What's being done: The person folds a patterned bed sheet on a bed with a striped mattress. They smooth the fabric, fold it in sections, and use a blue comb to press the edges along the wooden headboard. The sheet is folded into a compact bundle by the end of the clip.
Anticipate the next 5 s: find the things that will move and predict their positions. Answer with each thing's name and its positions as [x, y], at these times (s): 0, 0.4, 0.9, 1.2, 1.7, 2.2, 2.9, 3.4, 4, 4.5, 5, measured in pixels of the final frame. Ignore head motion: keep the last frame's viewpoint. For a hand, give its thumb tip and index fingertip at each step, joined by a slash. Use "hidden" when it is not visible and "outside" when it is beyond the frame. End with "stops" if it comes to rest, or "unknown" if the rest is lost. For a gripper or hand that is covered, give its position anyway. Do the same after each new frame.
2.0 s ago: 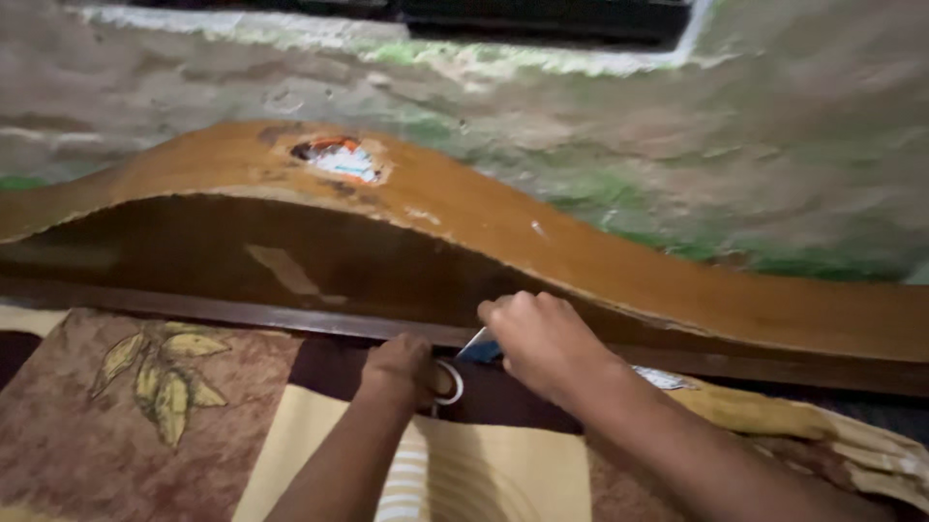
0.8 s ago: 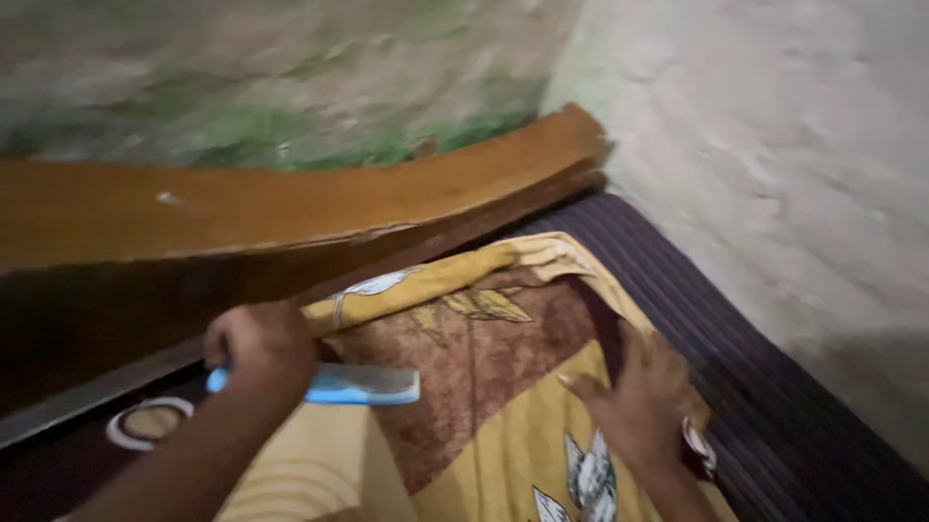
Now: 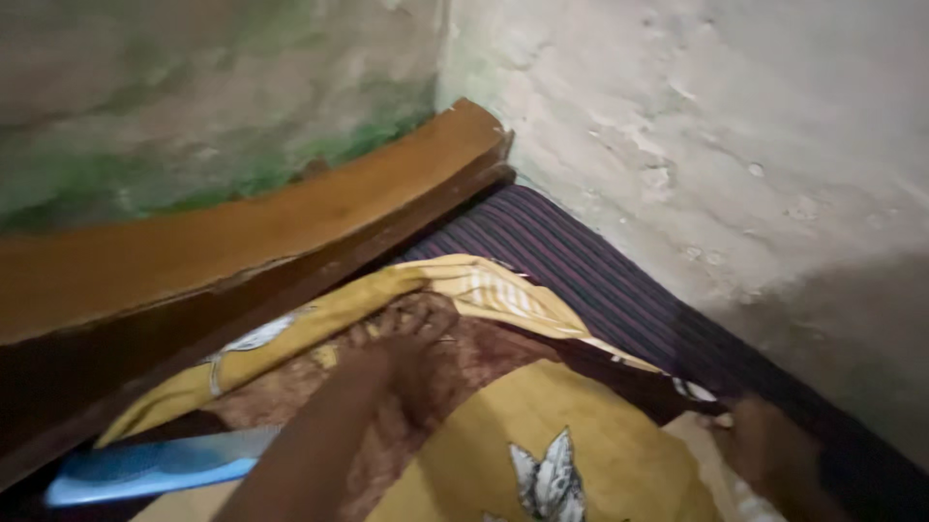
patterned bed sheet: [450, 413] [473, 394] [466, 392] [482, 384] [517, 348] [557, 359] [562, 339] [604, 329] [570, 343] [576, 374] [562, 360]
left hand: [450, 419]/[461, 323] [453, 288]/[453, 273] [544, 348]/[524, 314] [553, 269]/[538, 295] [476, 171]/[470, 189] [637, 236]/[648, 201] [622, 193]/[621, 191] [563, 208]/[555, 193] [565, 225]/[563, 231] [563, 243]/[566, 247] [582, 222]/[577, 212]
right hand: [701, 418]/[731, 415] [644, 382]/[642, 367] [565, 379]/[554, 370] [573, 331]/[570, 326] [642, 314]/[648, 322] [651, 230]/[656, 210] [705, 322]/[695, 329] [717, 254]/[712, 235] [761, 334]/[755, 326] [819, 338]/[821, 339] [757, 331]/[752, 315]

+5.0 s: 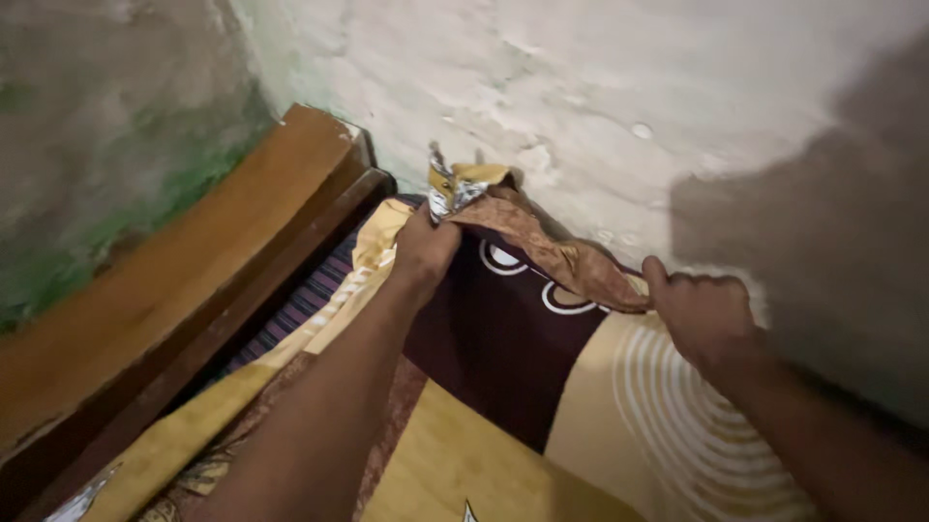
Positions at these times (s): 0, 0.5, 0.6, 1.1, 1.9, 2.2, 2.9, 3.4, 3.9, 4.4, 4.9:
patterned bed sheet: [464, 384] [465, 374] [475, 378] [503, 405] [515, 395] [530, 435] [597, 413] [568, 410] [546, 403] [478, 416] [375, 422]
left hand: [455, 219]/[452, 204] [419, 247]/[427, 183] [433, 256]/[436, 194] [571, 307]/[561, 295] [574, 218]/[563, 209] [601, 262]/[581, 237] [549, 187]/[543, 171] [543, 241]/[557, 228] [521, 243]/[517, 234] [441, 430]/[459, 384] [303, 369]/[309, 316]
right hand: [672, 298]/[664, 280] [615, 313]/[600, 283] [598, 305]/[587, 285] [592, 330]/[601, 319] [763, 423]/[744, 396] [606, 305]/[618, 247] outside [901, 469]/[902, 454] [840, 453]/[860, 413] [518, 378]/[496, 352] outside/[381, 515]

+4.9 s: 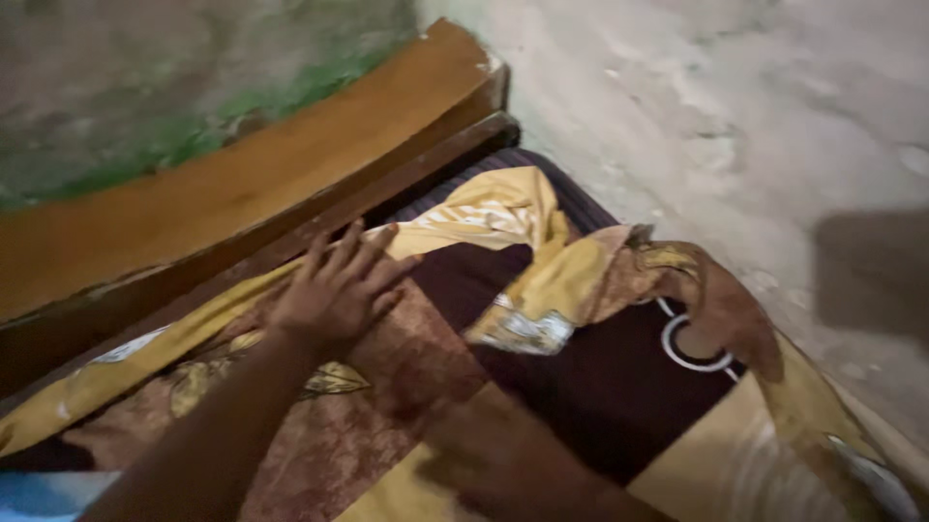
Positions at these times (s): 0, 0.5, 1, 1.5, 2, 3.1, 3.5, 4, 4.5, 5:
blue comb: [55, 496] [55, 496] [55, 496] [55, 496] [55, 496] [55, 496] [55, 496] [55, 496] [55, 496] [111, 398]
patterned bed sheet: [450, 377] [400, 393] [344, 412] [297, 389] [243, 405] [192, 429] [130, 519] [140, 513] outside outside
left hand: [398, 300]/[418, 250] [364, 312]/[389, 258] [198, 374]/[185, 293] [204, 371]/[200, 329] [210, 371]/[195, 348] [90, 409]/[26, 392] outside [31, 434]/[2, 437] outside/[12, 409] outside
right hand: [461, 495]/[431, 468] [499, 283]/[508, 241] [456, 352]/[451, 290] [333, 288]/[306, 244] [309, 282]/[297, 267] [353, 235]/[335, 232] [339, 286]/[347, 242] [391, 234]/[393, 220] [142, 453]/[103, 398] [218, 360]/[203, 343]

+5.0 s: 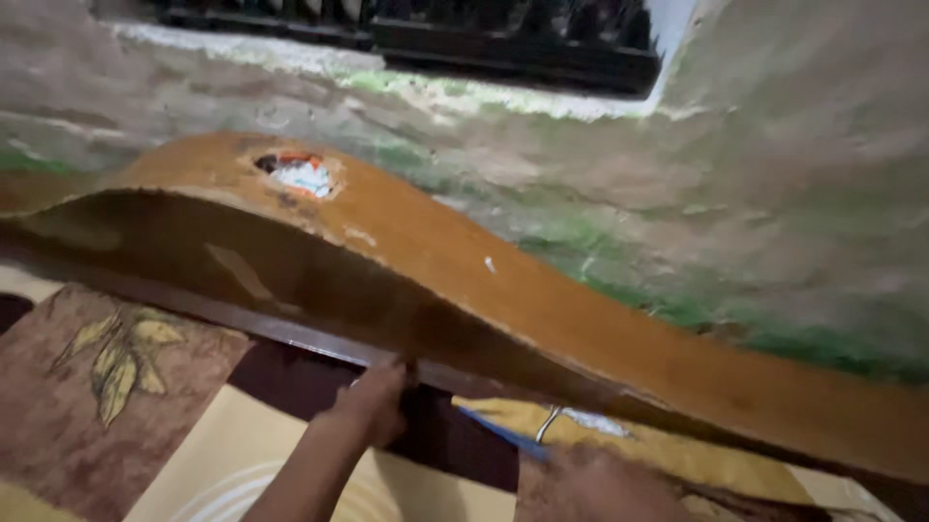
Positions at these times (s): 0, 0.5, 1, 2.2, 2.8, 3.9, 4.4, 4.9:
blue comb: [511, 435] [538, 415] [477, 412] [599, 432] [610, 442] [581, 429] [532, 423] [532, 424]
patterned bed sheet: [385, 464] [306, 424] [275, 433] [324, 429] [320, 439] [312, 432] [299, 432] [299, 448]
left hand: [397, 416]/[419, 375] [396, 427]/[410, 384] [383, 462]/[419, 394] [396, 450]/[425, 386] [400, 415]/[425, 383] [396, 441]/[425, 384] [388, 453]/[422, 387] [398, 451]/[424, 389]
right hand: [577, 468]/[566, 438] [617, 441]/[556, 407] [527, 443]/[520, 424] [647, 453]/[648, 447] [653, 445]/[665, 442] [625, 443]/[623, 437] [578, 422]/[588, 426] [577, 445]/[578, 439]

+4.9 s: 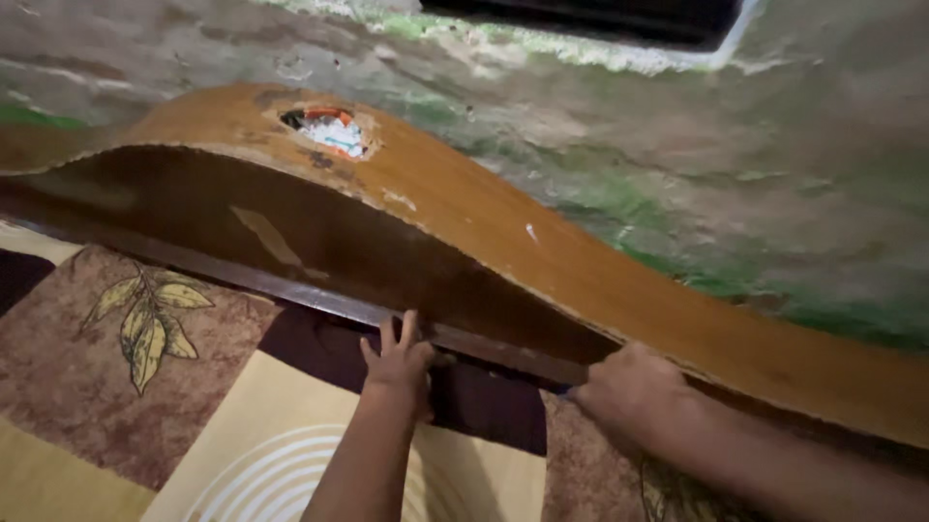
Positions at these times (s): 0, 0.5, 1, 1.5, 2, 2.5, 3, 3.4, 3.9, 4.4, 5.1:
blue comb: [570, 391] [601, 503] outside outside outside outside outside outside outside outside [763, 424]
patterned bed sheet: [327, 413] [438, 447] [542, 446] [541, 447] [653, 503] outside outside outside outside [587, 502] [528, 454]
left hand: [425, 417]/[449, 356] [422, 407]/[445, 349] [441, 385]/[452, 353] [540, 410]/[535, 370] [665, 431]/[655, 423] outside/[824, 460] outside/[796, 485] outside/[802, 486] [669, 471]/[655, 430] [505, 390]/[502, 368] [515, 403]/[520, 375]
right hand: [612, 412]/[611, 406] outside/[608, 497] [806, 506]/[849, 435] [912, 497]/[919, 481] outside outside outside outside outside outside/[633, 514] [814, 437]/[780, 403]

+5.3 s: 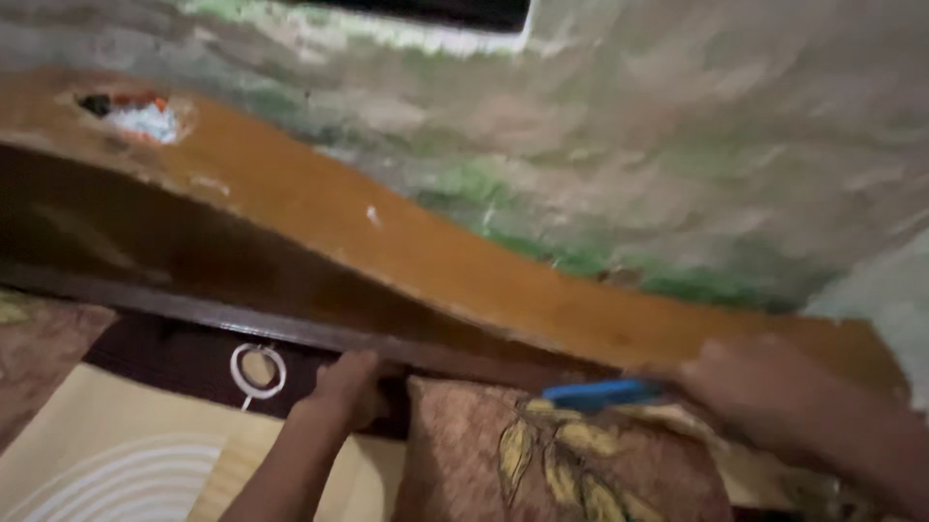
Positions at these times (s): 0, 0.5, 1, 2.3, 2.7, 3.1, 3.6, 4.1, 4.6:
blue comb: [610, 391] [556, 403] [649, 390] [715, 434] [676, 424] [723, 434] [657, 429] [677, 431] [597, 513]
patterned bed sheet: [436, 442] [416, 435] [432, 425] [463, 447] [474, 433] [495, 455] [490, 441] [484, 440] [519, 439]
left hand: [390, 397]/[402, 369] [360, 390]/[395, 376] [365, 382]/[393, 370] [568, 422]/[563, 412] [541, 422]/[564, 406] [518, 425]/[555, 409] [517, 427]/[538, 412] [513, 426]/[538, 407] [511, 432]/[536, 408]
right hand: [691, 400]/[644, 379] [611, 416]/[591, 394] [713, 383]/[676, 383] [801, 454]/[789, 448] [732, 444]/[738, 443] [809, 448]/[753, 428] [723, 461]/[715, 445] [758, 458]/[740, 446] [763, 476]/[758, 460]

